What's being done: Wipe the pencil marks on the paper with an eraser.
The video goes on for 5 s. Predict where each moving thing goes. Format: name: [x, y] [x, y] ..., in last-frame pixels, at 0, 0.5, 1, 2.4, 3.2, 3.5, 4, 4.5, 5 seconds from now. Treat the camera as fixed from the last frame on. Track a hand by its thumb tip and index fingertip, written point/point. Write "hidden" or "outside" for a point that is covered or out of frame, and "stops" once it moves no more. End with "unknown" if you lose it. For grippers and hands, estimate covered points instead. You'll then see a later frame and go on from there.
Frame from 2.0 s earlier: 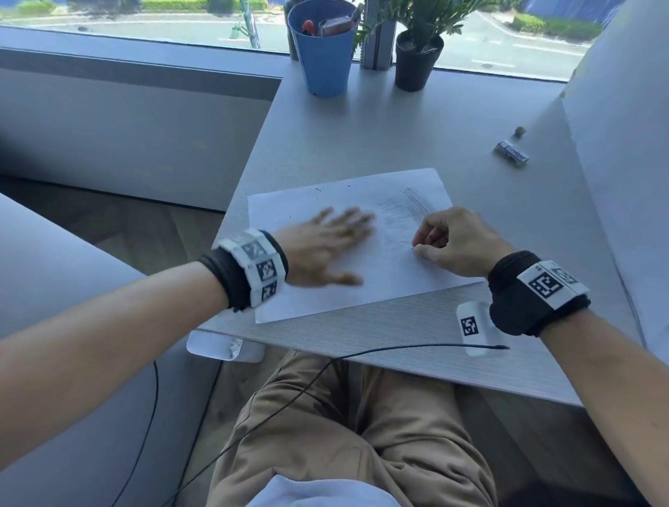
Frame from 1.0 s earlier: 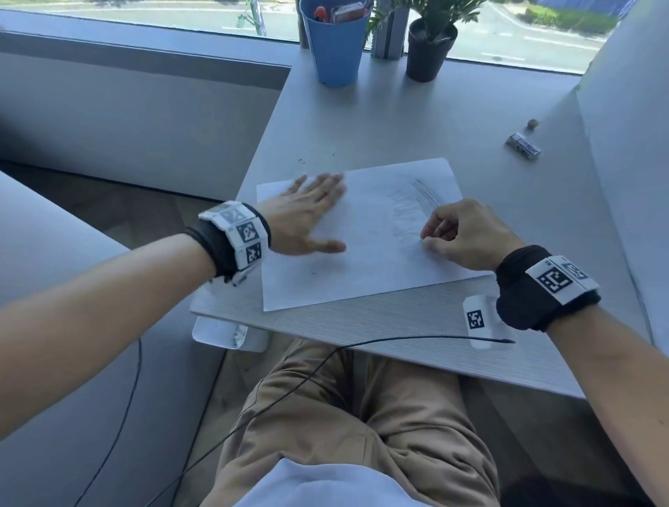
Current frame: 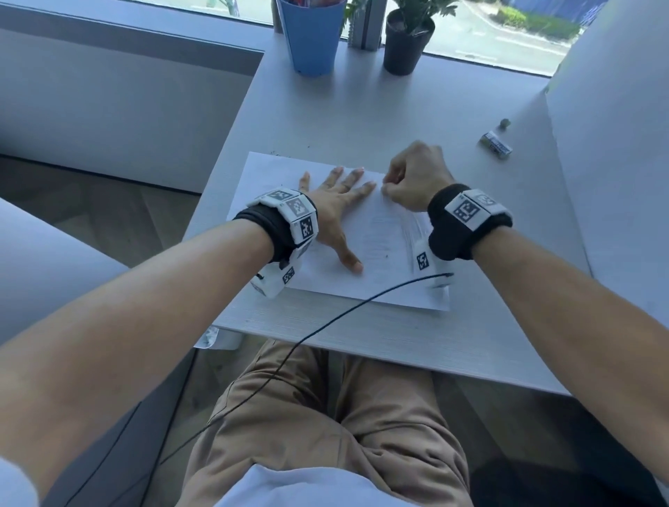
small eraser piece: [384, 188] [381, 194] [377, 206] [404, 188] [383, 209] [374, 225] [365, 229] [371, 228] [384, 219]
left hand: [359, 272]/[371, 182] [359, 274]/[371, 182] [360, 274]/[375, 186] [359, 276]/[382, 189] [357, 276]/[380, 191] [358, 275]/[381, 191] [360, 276]/[380, 192] [360, 276]/[381, 192] [361, 277]/[386, 192]
right hand: [387, 185]/[384, 194] [387, 193]/[384, 199] [388, 202]/[384, 208] [406, 189]/[401, 193] [393, 208]/[390, 216] [392, 219]/[389, 227] [382, 224]/[380, 233] [388, 224]/[383, 233] [398, 219]/[393, 227]

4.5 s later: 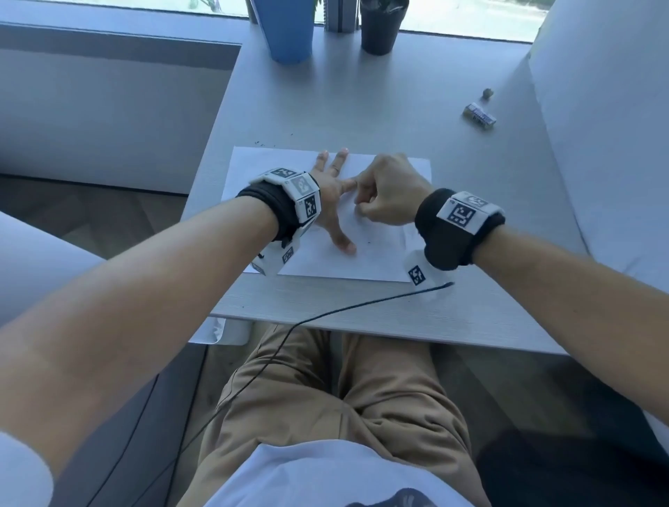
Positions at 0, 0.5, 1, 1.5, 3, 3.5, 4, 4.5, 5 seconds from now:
small eraser piece: [358, 207] [369, 197] [371, 198] [377, 197] [385, 197] [388, 194] [389, 196] [392, 197] [395, 199]
right hand: [374, 202]/[369, 211] [383, 196]/[379, 205] [384, 196]/[381, 204] [387, 196]/[383, 204] [392, 198]/[389, 203] [393, 197]/[390, 201] [395, 199]/[390, 204] stops

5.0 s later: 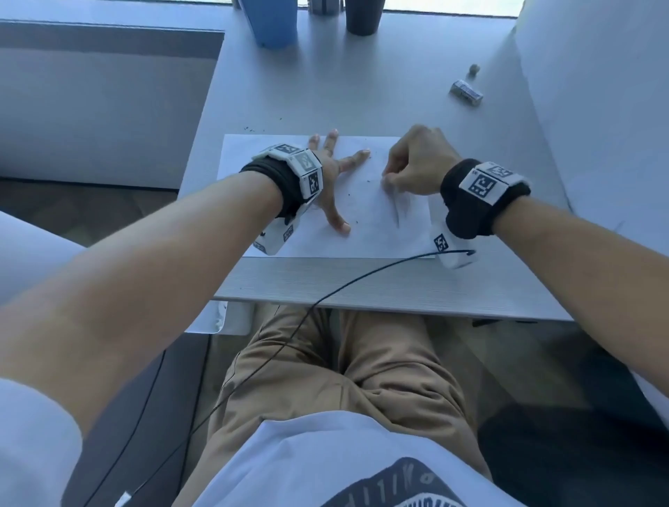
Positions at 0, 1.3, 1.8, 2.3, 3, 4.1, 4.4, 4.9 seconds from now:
small eraser piece: [385, 178] [360, 187] [351, 189] [354, 185] [360, 188] [359, 213] [354, 225] [368, 219]
left hand: [346, 238]/[363, 150] [346, 238]/[361, 149] [346, 238]/[358, 155] [345, 237]/[359, 152] [350, 244]/[355, 170] [348, 253]/[362, 169] [349, 254]/[363, 169] [349, 255]/[369, 167]
right hand: [389, 181]/[385, 185] [369, 188]/[367, 193] [361, 188]/[357, 196] [361, 183]/[360, 191] [365, 187]/[365, 194] [369, 212]/[368, 221] [365, 221]/[368, 229] [375, 216]/[380, 223]

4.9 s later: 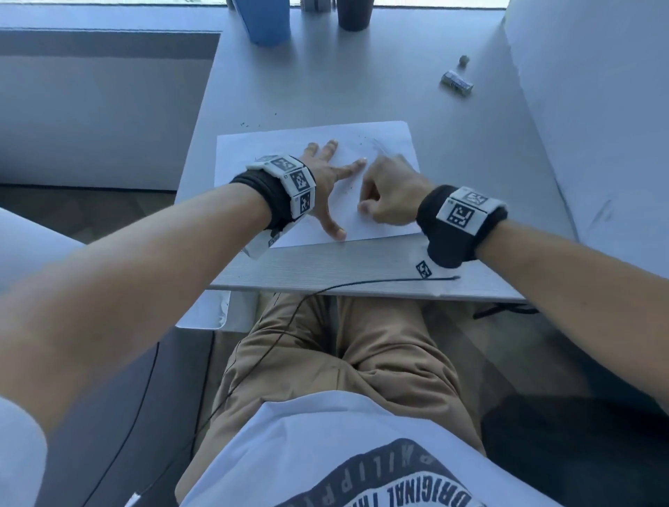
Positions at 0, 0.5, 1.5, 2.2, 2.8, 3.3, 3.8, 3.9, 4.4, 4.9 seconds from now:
white paper with pencil marks: [319, 184] [320, 182] [320, 183] [320, 182] [320, 182] [318, 185] [317, 178] [317, 180] [297, 190] [297, 188]
small eraser piece: [361, 207] [369, 193] [383, 191] [390, 202] [396, 187] [392, 191] [390, 200] [387, 207] [381, 174] [370, 159]
left hand: [343, 242]/[361, 157] [343, 243]/[365, 162] [344, 242]/[369, 161] [343, 242]/[369, 162] [336, 218]/[334, 154] [346, 211]/[348, 165] [355, 208]/[364, 157] [360, 220]/[367, 156] [329, 237]/[355, 165] [336, 228]/[359, 145]
right hand: [368, 204]/[373, 211] [371, 192]/[375, 198] [384, 192]/[385, 196] [392, 202]/[393, 205] [391, 190]/[398, 189] [391, 185]/[394, 184] [391, 194]/[392, 198] [387, 201]/[389, 204] [382, 173]/[381, 169] [374, 160]/[371, 167]

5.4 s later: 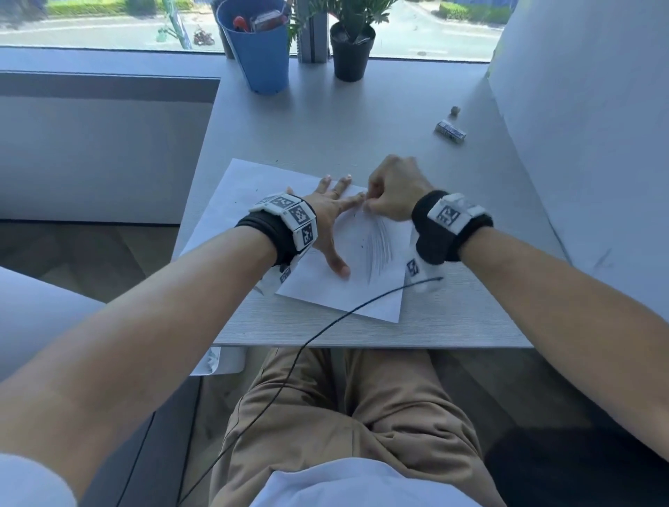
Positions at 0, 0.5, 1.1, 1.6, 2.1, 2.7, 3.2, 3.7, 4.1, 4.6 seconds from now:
small eraser piece: [367, 203] [359, 206] [384, 193] [385, 197] [378, 199] [371, 215] [365, 226] [365, 225] [391, 199] [387, 203]
right hand: [376, 201]/[370, 207] [374, 200]/[371, 205] [386, 194]/[382, 200] [389, 198]/[385, 203] [382, 202]/[379, 207] [382, 214]/[379, 219] [377, 225]/[374, 231] [377, 222]/[373, 228] [394, 199]/[391, 203] [391, 203]/[388, 206]

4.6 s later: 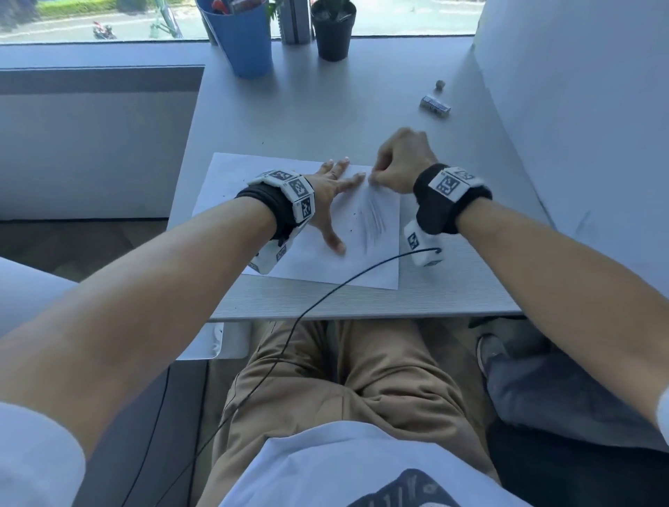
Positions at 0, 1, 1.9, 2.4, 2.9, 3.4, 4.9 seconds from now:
small eraser piece: [371, 178] [358, 201] [380, 181] [371, 197] [353, 226] [363, 212] [361, 230]
right hand: [374, 177]/[372, 181] [369, 201]/[365, 204] [384, 182]/[383, 185] [379, 198]/[379, 200] [367, 227]/[365, 231] [373, 213]/[370, 217] [373, 229]/[375, 236]

